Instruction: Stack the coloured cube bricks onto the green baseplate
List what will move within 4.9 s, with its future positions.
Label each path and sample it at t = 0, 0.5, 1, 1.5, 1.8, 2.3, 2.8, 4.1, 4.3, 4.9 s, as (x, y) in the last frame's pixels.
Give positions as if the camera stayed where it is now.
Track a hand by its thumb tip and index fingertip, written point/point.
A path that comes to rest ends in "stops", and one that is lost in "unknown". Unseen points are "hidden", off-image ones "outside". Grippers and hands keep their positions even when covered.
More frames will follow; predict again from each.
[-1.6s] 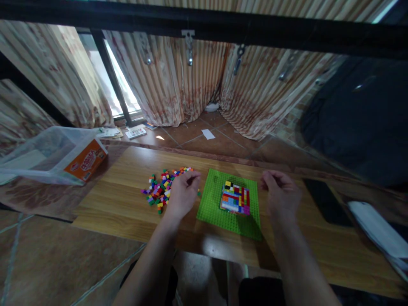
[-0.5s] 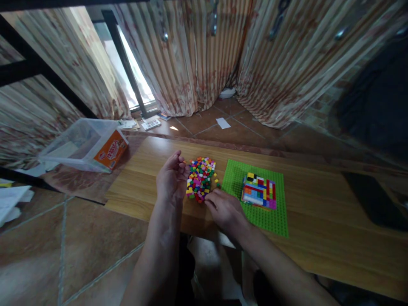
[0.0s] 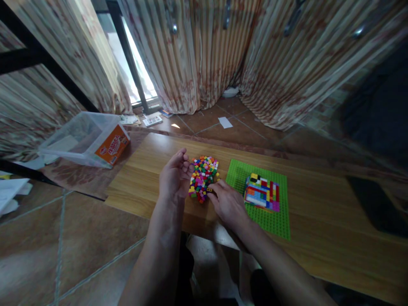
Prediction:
small yellow brick: hidden (216, 183) (278, 174) (264, 176) stops
left hand: (184, 154)/(185, 150) (196, 155)/(195, 152) (215, 160)/(215, 157) (222, 160)/(221, 158) (222, 160)/(220, 158) (220, 160)/(219, 158) (219, 161)/(219, 158) (217, 160)/(216, 158) stops
right hand: (209, 194)/(207, 193) (216, 186)/(213, 189) (275, 175)/(272, 173) (265, 178)/(259, 177) (265, 179)/(258, 179) (263, 180)/(257, 177) (264, 180)/(256, 175) (265, 177)/(255, 175) stops

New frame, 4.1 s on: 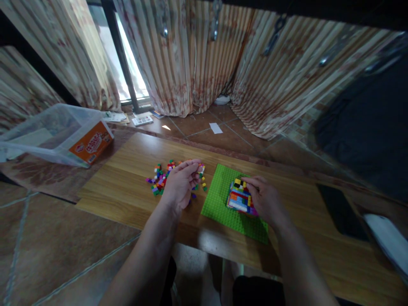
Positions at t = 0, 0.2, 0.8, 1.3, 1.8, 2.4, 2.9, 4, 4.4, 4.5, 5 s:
yellow cube brick: hidden hidden hidden hidden hidden (188, 180) (214, 180) (245, 183) stops
left hand: (201, 164)/(201, 163) (200, 164)/(200, 162) (200, 164)/(198, 162) (174, 156)/(173, 153) (160, 157)/(160, 153) (180, 165)/(180, 170) (209, 179)/(207, 185) (201, 182)/(205, 187) (200, 180)/(204, 187) (200, 180)/(203, 187) (196, 179)/(200, 186)
right hand: (247, 183)/(239, 181) (247, 182)/(241, 182) (246, 183)/(240, 183) (254, 178)/(246, 176) (181, 198)/(177, 191) (189, 184)/(187, 179) (215, 184)/(213, 177) (246, 188)/(244, 181) (249, 181)/(244, 181) (247, 181)/(242, 182) (245, 180)/(240, 183)

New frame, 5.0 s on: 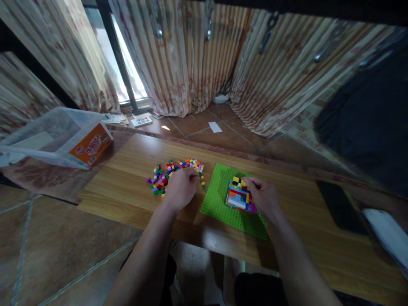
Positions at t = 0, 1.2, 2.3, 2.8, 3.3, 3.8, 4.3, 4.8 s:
left hand: (195, 178)/(199, 184) (190, 178)/(197, 179) (131, 157)/(129, 153) (123, 158)/(126, 153) (155, 173)/(160, 170) (168, 178)/(172, 175) stops
right hand: (244, 178)/(239, 181) (258, 175)/(249, 177) (162, 207)/(158, 202) (176, 197)/(172, 197) (191, 186)/(188, 186) (192, 186)/(188, 187) stops

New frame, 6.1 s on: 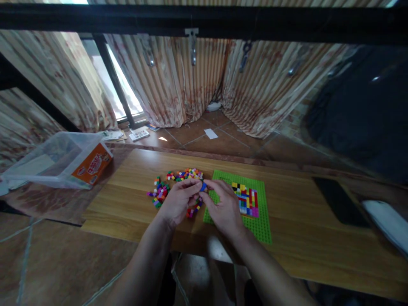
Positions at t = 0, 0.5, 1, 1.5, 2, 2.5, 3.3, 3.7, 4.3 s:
blue brick: (204, 186) (235, 184) (250, 188) stops
left hand: (206, 186)/(202, 187) (227, 186)/(223, 186) (229, 187)/(228, 185) (232, 191)/(233, 188) (232, 194)/(235, 191) (212, 177)/(211, 175) (159, 169)/(158, 168) (156, 172)/(155, 167) (161, 173)/(160, 168)
right hand: (203, 191)/(201, 183) (234, 189)/(231, 182) (248, 193)/(246, 187) (245, 193)/(243, 187) (244, 193)/(241, 189) (262, 179)/(260, 177) (199, 199)/(195, 199) (197, 207)/(196, 208) (201, 202)/(196, 200)

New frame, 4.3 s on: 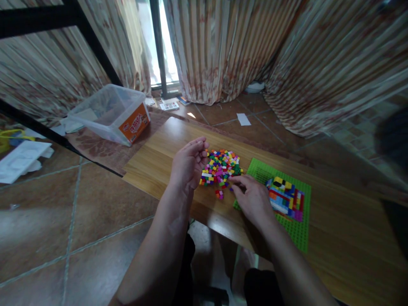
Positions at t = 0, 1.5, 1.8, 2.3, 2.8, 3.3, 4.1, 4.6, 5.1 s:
small pale green brick: hidden (240, 173) (243, 172) (274, 169) (294, 183) (288, 186) stops
left hand: (205, 144)/(205, 139) (240, 172)/(242, 175) (247, 172)/(245, 174) (231, 175)/(235, 180) (227, 179)/(231, 180) (231, 180)/(232, 184) (235, 179)/(234, 185) (233, 161)/(233, 167) (204, 135)/(204, 137)
right hand: (234, 185)/(228, 181) (240, 177)/(239, 177) (242, 176)/(239, 175) (277, 173)/(272, 167) (296, 188)/(294, 186) (291, 188)/(288, 187) (287, 187)/(288, 183) (337, 178)/(339, 176) (262, 185)/(254, 181)

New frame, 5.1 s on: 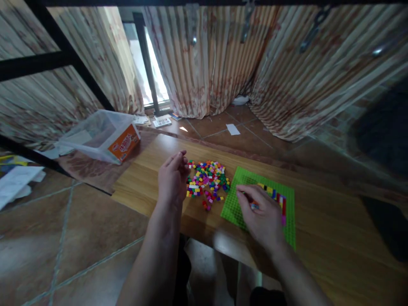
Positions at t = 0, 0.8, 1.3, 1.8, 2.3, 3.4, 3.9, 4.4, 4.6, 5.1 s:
white brick: hidden (187, 185) (187, 185) (187, 185) (188, 189) (290, 178) (283, 192) stops
left hand: (184, 152)/(185, 153) (165, 155)/(165, 154) (161, 156)/(162, 154) (159, 156)/(159, 154) (160, 156)/(161, 154) (195, 162)/(197, 160) (242, 174)/(238, 173) (255, 182)/(250, 179) (258, 186)/(252, 182) (248, 178)/(242, 175)
right hand: (241, 193)/(234, 190) (191, 195)/(188, 195) (194, 190)/(192, 187) (205, 191)/(199, 188) (193, 191)/(193, 190) (289, 180)/(285, 178) (283, 192)/(279, 191) (281, 192)/(277, 191) (280, 193)/(277, 191) (305, 185)/(303, 182)

